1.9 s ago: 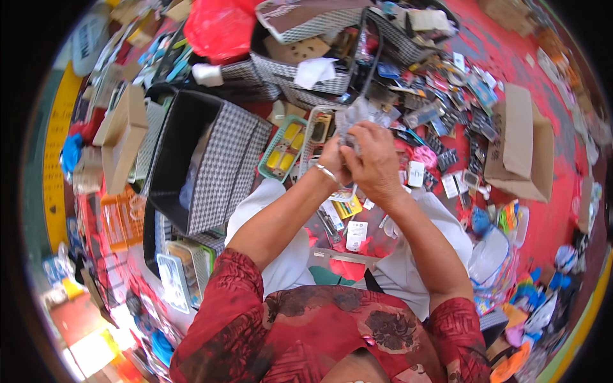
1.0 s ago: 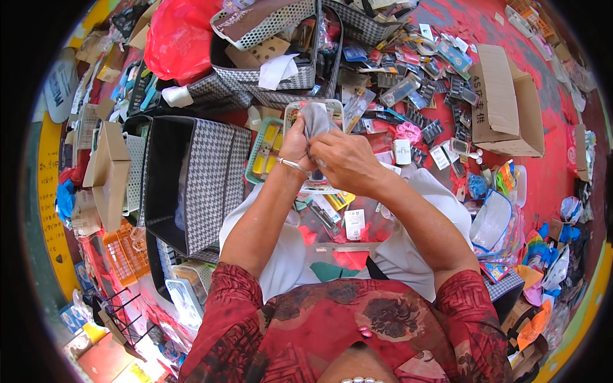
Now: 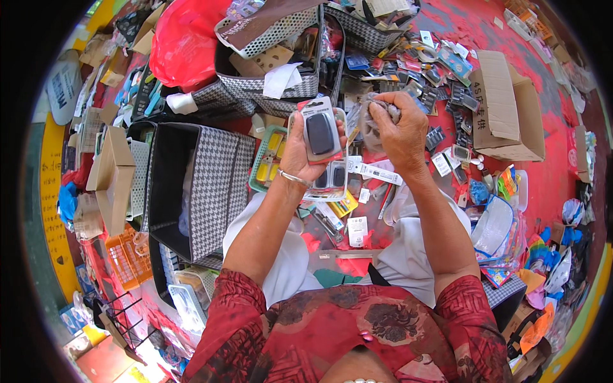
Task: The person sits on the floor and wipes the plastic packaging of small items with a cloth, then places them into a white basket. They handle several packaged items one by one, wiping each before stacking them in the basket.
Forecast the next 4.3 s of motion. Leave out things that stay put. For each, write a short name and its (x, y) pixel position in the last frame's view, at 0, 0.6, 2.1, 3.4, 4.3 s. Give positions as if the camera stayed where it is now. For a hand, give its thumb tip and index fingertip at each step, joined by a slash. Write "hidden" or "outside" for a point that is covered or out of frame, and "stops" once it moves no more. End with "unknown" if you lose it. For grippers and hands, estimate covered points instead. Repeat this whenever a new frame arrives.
grey wiping cloth: (375, 123) (337, 124) (321, 127) (315, 133) (341, 119)
blister pack with black item: (320, 131) (324, 150) (302, 132) (300, 128) (318, 133)
left hand: (297, 112)/(332, 111) (312, 125)/(333, 128) (290, 124)/(311, 122) (280, 115)/(308, 106) (302, 117)/(329, 118)
right hand: (375, 109)/(378, 103) (341, 120)/(346, 118) (325, 159)/(320, 153) (338, 167)/(325, 161) (326, 142)/(326, 123)

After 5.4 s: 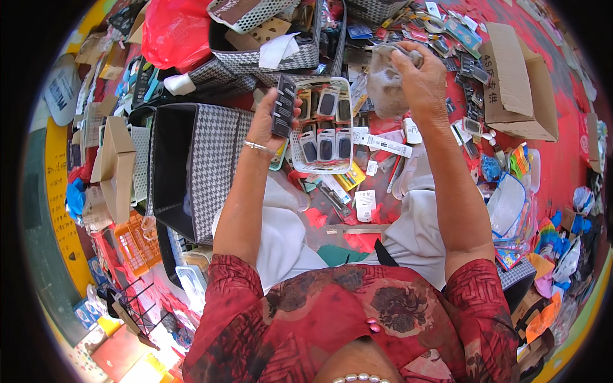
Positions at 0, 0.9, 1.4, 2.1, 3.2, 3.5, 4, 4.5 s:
grey wiping cloth: (387, 82) (401, 81) (407, 83) (428, 81) (450, 140) (417, 153) (425, 140) (422, 132)
blister pack with black item: (284, 108) (311, 146) (309, 149) (309, 148) stops
cream holder with BMW logo: (412, 130) (412, 130) (412, 130) (412, 130) (412, 130) (409, 127) (410, 116) (405, 110)
left hand: (273, 90)/(293, 97) (310, 156)/(296, 133) (308, 162)/(308, 134) (314, 144)/(314, 127) (313, 167)/(316, 150) (316, 174)/(320, 156) (319, 173)/(325, 154) (344, 158)/(344, 129)
right hand: (394, 53)/(394, 47) (415, 51)/(414, 46) (419, 55)/(421, 47) (446, 46)/(440, 46) (433, 123)/(438, 125) (404, 138)/(414, 137) (420, 125)/(408, 116) (422, 126)/(390, 105)

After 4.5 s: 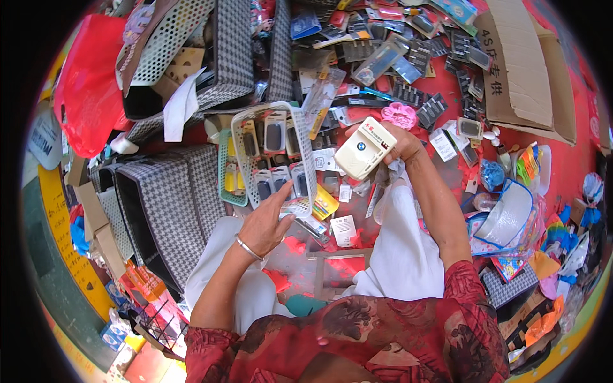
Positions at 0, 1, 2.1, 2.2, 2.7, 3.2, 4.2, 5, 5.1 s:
grey wiping cloth: (394, 170) (358, 203) (358, 206) (358, 207) (360, 136) (354, 131) (353, 157) (320, 168) (319, 169)
cream holder with BMW logo: (365, 148) (324, 197) (323, 197) (323, 197) (303, 183) (290, 178) (272, 169) (282, 181) (282, 182)
left hand: (293, 219)/(288, 182) (318, 218)/(330, 210) (326, 225)/(332, 210) (325, 222)/(330, 206) (309, 202)/(316, 191) (290, 198)/(299, 182) (251, 180)/(283, 173) (288, 200)/(273, 168) (287, 199)/(273, 171)
right hand: (392, 167)/(350, 132) (358, 198)/(304, 188) (353, 196)/(305, 182) (352, 195)/(305, 182) (375, 82)/(368, 89) (349, 123)/(345, 112) (341, 139)/(341, 135) (308, 184)/(300, 161) (306, 185)/(299, 161)

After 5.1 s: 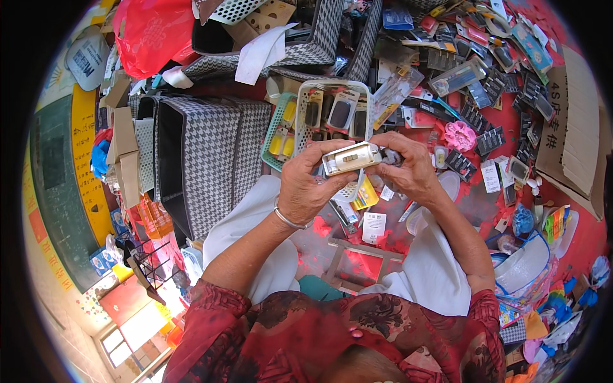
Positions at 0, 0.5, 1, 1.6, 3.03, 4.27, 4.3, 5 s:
grey wiping cloth: (389, 159) (408, 153) (418, 136) (398, 178) hidden hidden hidden (470, 175)
cream holder with BMW logo: (351, 159) (341, 147) (342, 150) (369, 138) (498, 222) stops
blister pack with black item: (518, 169) (518, 169) (518, 169) (518, 169) (518, 169) (518, 169) (517, 169) (439, 157)
left hand: (350, 177)/(346, 145) (316, 140)/(325, 135) (321, 143)/(329, 144) (317, 141)/(319, 127) (327, 170)/(331, 162) (335, 177)/(339, 172) (335, 177)/(339, 173) (342, 161)/(347, 164)
right hand: (371, 170)/(371, 144) (411, 120)/(413, 124) (405, 122)/(409, 127) (383, 153)/(378, 151) (480, 199)/(494, 197) (507, 184)/(517, 175) (511, 183)/(521, 170) (434, 169)/(430, 149)

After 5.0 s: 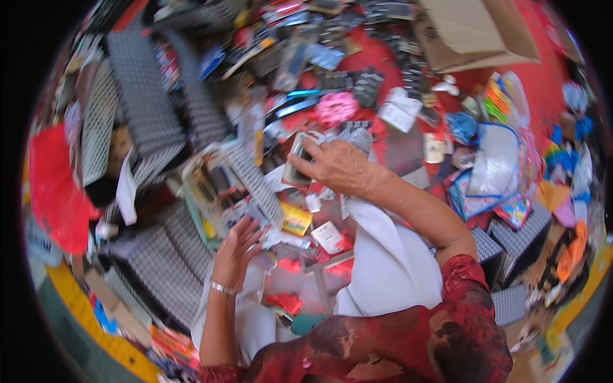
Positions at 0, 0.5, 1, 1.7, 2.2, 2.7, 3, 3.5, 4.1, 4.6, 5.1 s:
grey wiping cloth: (354, 144) (287, 178) (175, 241) (199, 300) (168, 252) (174, 270) (222, 298) (225, 249) (211, 260) (181, 226) (178, 220)
blister pack with black item: (302, 159) (234, 229) (193, 265) (171, 252) (187, 283) (188, 265) (161, 262) (179, 259) (177, 255) (177, 275) (191, 283)
left hand: (232, 226)/(248, 218) (220, 227)/(267, 220) (191, 247)/(223, 240) (167, 247)/(189, 228) (180, 261)/(212, 245) (184, 245)/(204, 225) (157, 252)/(168, 227) (180, 248)/(186, 231) (173, 243)/(182, 225) (192, 285)/(184, 231) (198, 288)/(194, 241)
right hand: (316, 167)/(296, 155) (263, 222)/(234, 218) (120, 217)/(136, 196) (212, 304)/(200, 300) (174, 252)/(160, 246) (181, 276)/(176, 271) (199, 282)/(194, 274) (187, 230)/(197, 211) (175, 236)/(178, 221) (180, 255)/(178, 246) (186, 231)/(185, 225)

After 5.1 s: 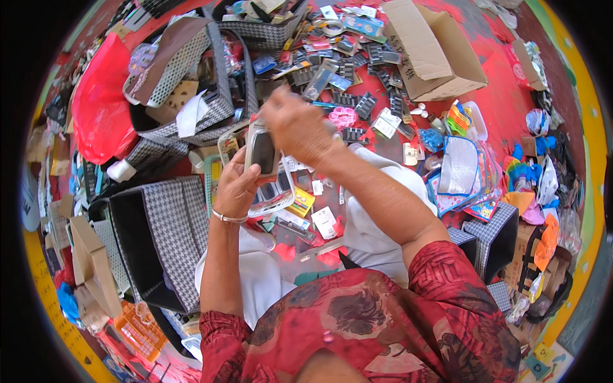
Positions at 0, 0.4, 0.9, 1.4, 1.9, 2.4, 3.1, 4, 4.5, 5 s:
grey wiping cloth: (273, 110) (292, 149) (285, 153) (242, 151) (264, 173) (253, 156) (279, 143) (223, 151) (275, 169) (275, 176)
blister pack with black item: (262, 151) (248, 137) (251, 158) (208, 147) (214, 146) (217, 146) (218, 146) (232, 157) (233, 152) (227, 142)
left hand: (258, 167)/(260, 142) (241, 156)/(244, 130) (238, 151)/(244, 140) (191, 146)/(198, 143) (199, 145)/(208, 140) (203, 145)/(226, 140) (199, 145)/(226, 127) (229, 154)/(246, 146) (213, 146)/(225, 140) (192, 146)/(222, 131)
right hand: (273, 120)/(276, 115) (267, 115)/(269, 118) (250, 132)/(260, 130) (237, 156)/(243, 149) (232, 151)/(235, 148) (237, 127)/(245, 125) (254, 117)/(264, 118) (222, 164)/(226, 157) (248, 147)/(260, 143) (250, 144)/(246, 149)

